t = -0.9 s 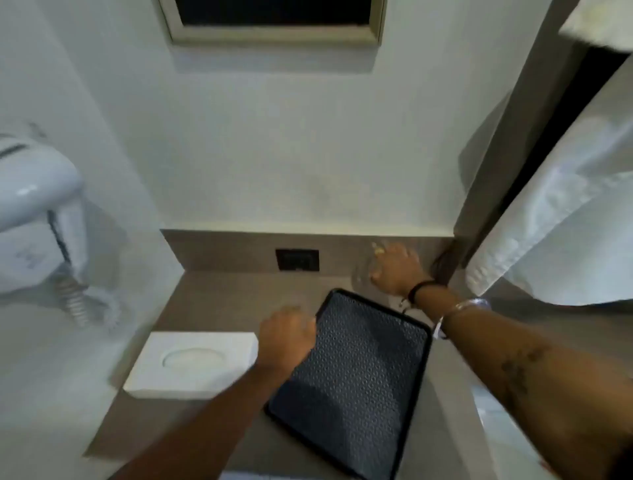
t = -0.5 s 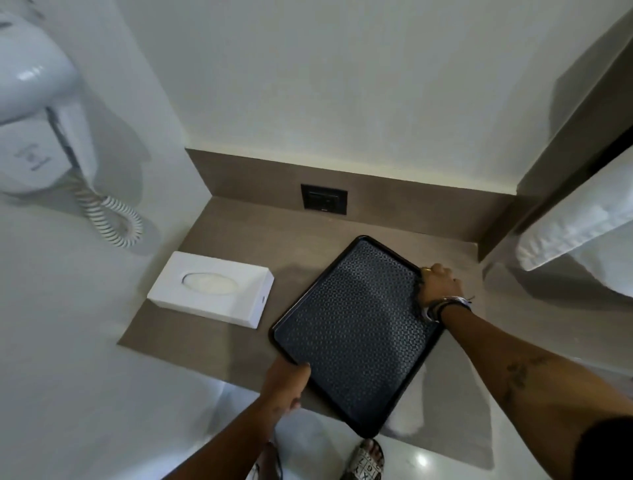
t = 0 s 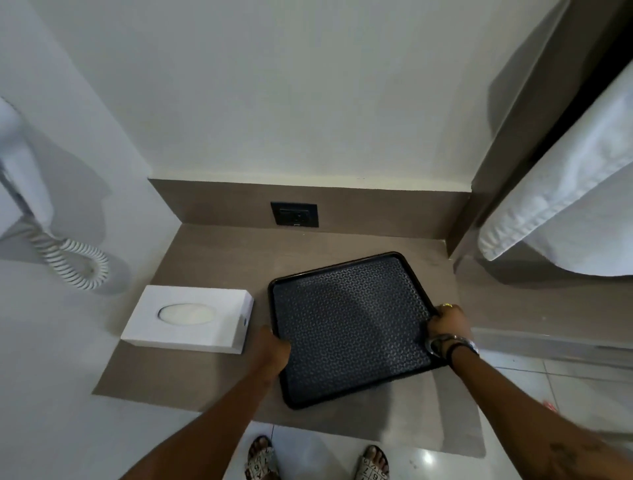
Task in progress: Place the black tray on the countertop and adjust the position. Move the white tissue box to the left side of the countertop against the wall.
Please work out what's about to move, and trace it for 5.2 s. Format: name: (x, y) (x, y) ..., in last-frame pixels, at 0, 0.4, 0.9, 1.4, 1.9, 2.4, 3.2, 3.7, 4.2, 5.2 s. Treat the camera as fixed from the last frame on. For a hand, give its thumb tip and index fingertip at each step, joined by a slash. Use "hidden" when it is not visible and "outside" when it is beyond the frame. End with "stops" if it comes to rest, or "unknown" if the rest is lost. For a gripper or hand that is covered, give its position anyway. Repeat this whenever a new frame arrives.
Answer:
black textured tray: (352, 325) (342, 324) (340, 321) (344, 311) (344, 279) stops
white tissue box: (188, 317) (188, 317) (188, 317) (188, 317) (188, 317) (188, 317) (190, 315) (173, 282) (168, 281) (166, 254)
left hand: (285, 338)/(281, 342) (269, 314)/(267, 315) (322, 363)/(306, 325) (326, 385)/(313, 347) (326, 342)/(314, 311) (315, 326)/(300, 291) (181, 352)/(202, 284) (200, 293)/(154, 263) (198, 281)/(147, 269) (197, 286)/(184, 253)
right hand: (436, 323)/(433, 324) (423, 348)/(421, 345) (367, 367)/(392, 343) (334, 389)/(359, 356) (336, 343)/(357, 315) (326, 348)/(346, 316) (248, 391)/(266, 348) (248, 390)/(265, 347) (250, 390)/(266, 347) (254, 386)/(266, 344)

